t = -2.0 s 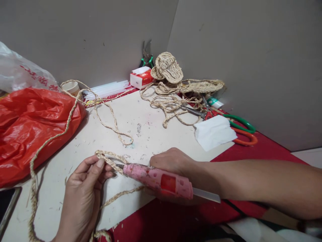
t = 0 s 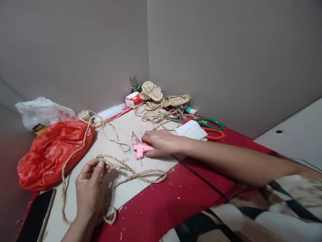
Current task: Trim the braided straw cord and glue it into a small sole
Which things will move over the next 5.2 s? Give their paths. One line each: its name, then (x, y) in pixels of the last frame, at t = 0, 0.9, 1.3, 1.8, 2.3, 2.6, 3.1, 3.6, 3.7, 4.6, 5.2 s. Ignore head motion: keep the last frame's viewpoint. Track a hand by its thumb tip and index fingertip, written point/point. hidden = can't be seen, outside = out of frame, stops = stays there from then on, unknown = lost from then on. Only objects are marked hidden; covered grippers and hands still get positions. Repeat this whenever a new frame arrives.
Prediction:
pink hot glue gun: (140, 148) (164, 146) (188, 144) stops
braided straw cord with coiled end: (112, 163) (124, 164) (125, 161) (121, 159) (119, 163) (116, 174) (116, 176) (110, 189) (107, 189) (107, 192) (107, 184)
left hand: (103, 163)/(99, 161) (114, 163)/(108, 160) (117, 159)/(111, 158) (115, 156)/(108, 155) (105, 162)/(104, 161) (108, 167)/(102, 169) (105, 174)/(103, 167) (111, 188)/(104, 181) (107, 190)/(101, 182) (102, 189)/(96, 185) (103, 188)/(103, 179)
right hand: (145, 153)/(146, 145) (127, 158)/(142, 169) (126, 157)/(145, 165) (124, 156)/(132, 169) (124, 167)/(133, 177) (125, 188)/(133, 186) (130, 190)/(133, 186) (133, 216)/(129, 190) (133, 216)/(127, 192) (139, 209)/(141, 198) (136, 200)/(128, 196)

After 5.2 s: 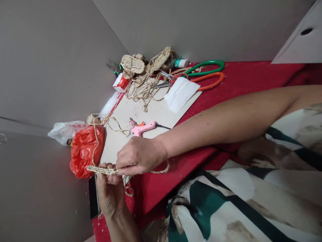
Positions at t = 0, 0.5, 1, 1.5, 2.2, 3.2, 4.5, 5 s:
pink hot glue gun: (141, 128) (141, 128) (141, 128) (141, 128) (141, 128) (141, 128) (123, 117) (120, 113)
braided straw cord with coiled end: (102, 170) (113, 172) (115, 172) (118, 170) (114, 166) (104, 154) (99, 152) (1, 138)
left hand: (100, 173)/(103, 167) (109, 176)/(114, 171) (111, 168)/(117, 166) (115, 168)/(115, 167) (111, 174)/(111, 169) (101, 155)/(100, 155) (96, 158)/(96, 155) (5, 148)/outside
right hand: (120, 175)/(121, 172) (117, 167)/(100, 163) (118, 156)/(123, 156) (119, 160)/(124, 158) (118, 159)/(120, 156) (108, 160)/(102, 155) (121, 123)/(126, 126) (126, 138)/(128, 125)

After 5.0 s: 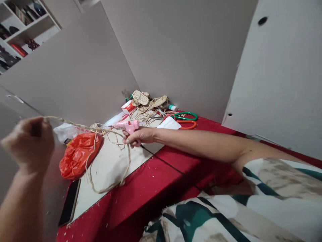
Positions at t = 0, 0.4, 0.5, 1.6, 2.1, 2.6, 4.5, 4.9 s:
pink hot glue gun: (128, 126) hidden hidden (133, 153) stops
braided straw cord with coiled end: (50, 118) (82, 137) (99, 144) (117, 170) (119, 170) stops
left hand: (51, 125)/(45, 120) (83, 141)/(80, 142) (97, 147)/(96, 148) (117, 165)/(117, 166) (119, 168)/(118, 169) (121, 169)/(119, 169) (119, 167)/(117, 167) (119, 164)/(118, 165)

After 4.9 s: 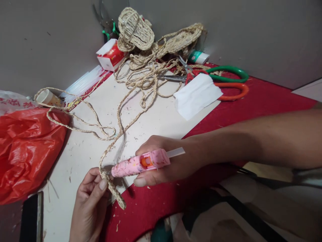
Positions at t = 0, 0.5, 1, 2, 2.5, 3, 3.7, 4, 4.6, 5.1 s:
pink hot glue gun: (141, 163) (142, 167) (145, 172) (148, 175) (146, 165) (167, 190) stops
braided straw cord with coiled end: (113, 189) (114, 187) (111, 186) (110, 188) (92, 188) outside (87, 234) (82, 190) (87, 182) (92, 183)
left hand: (107, 179)/(104, 174) (108, 179)/(107, 174) (101, 179)/(100, 174) (100, 182)/(100, 176) (83, 188)/(78, 183) unknown
right hand: (139, 187)/(160, 173) (140, 192)/(163, 176) (145, 198)/(164, 175) (147, 201)/(166, 176) (152, 167)/(152, 158) unknown

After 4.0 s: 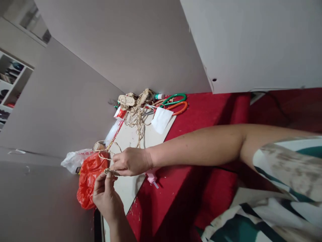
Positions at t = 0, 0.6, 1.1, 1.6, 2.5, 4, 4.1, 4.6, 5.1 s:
braided straw cord with coiled end: (111, 171) (114, 172) (116, 173) (116, 172) (117, 175) (112, 174) stops
left hand: (110, 172)/(107, 174) (112, 173)/(110, 174) (113, 174)/(110, 176) (111, 175)/(109, 176) (114, 176)/(111, 173) (116, 174)/(111, 169) (115, 174)/(111, 169) (114, 174)/(111, 170) (106, 179)/(105, 172)
right hand: (115, 175)/(112, 173) (121, 175)/(121, 173) (123, 178)/(123, 175) (123, 176)/(122, 172) (120, 179)/(120, 174) (120, 173)/(118, 172) (121, 174)/(119, 173) (122, 180)/(119, 176) (117, 177)/(115, 175)

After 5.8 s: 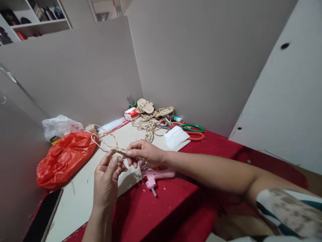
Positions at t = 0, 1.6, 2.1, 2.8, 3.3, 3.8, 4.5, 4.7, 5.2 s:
braided straw cord with coiled end: (123, 153) (135, 139) (133, 131) (132, 136) (133, 136) (135, 141) (134, 139) (133, 141) (131, 142)
left hand: (117, 158)/(115, 152) (107, 162)/(105, 159) (110, 163)/(112, 167) (106, 165)/(108, 179) (108, 166)/(110, 176) (117, 167)/(116, 171) (125, 161)/(125, 163) (125, 158)/(126, 157) (125, 156)/(125, 156)
right hand: (127, 154)/(125, 158) (133, 138)/(132, 143) (134, 131)/(133, 137) (133, 133)/(133, 139) (135, 135)/(134, 141) (138, 137)/(132, 148) (138, 139)/(134, 147) (133, 140)/(132, 145) (132, 140)/(131, 145)

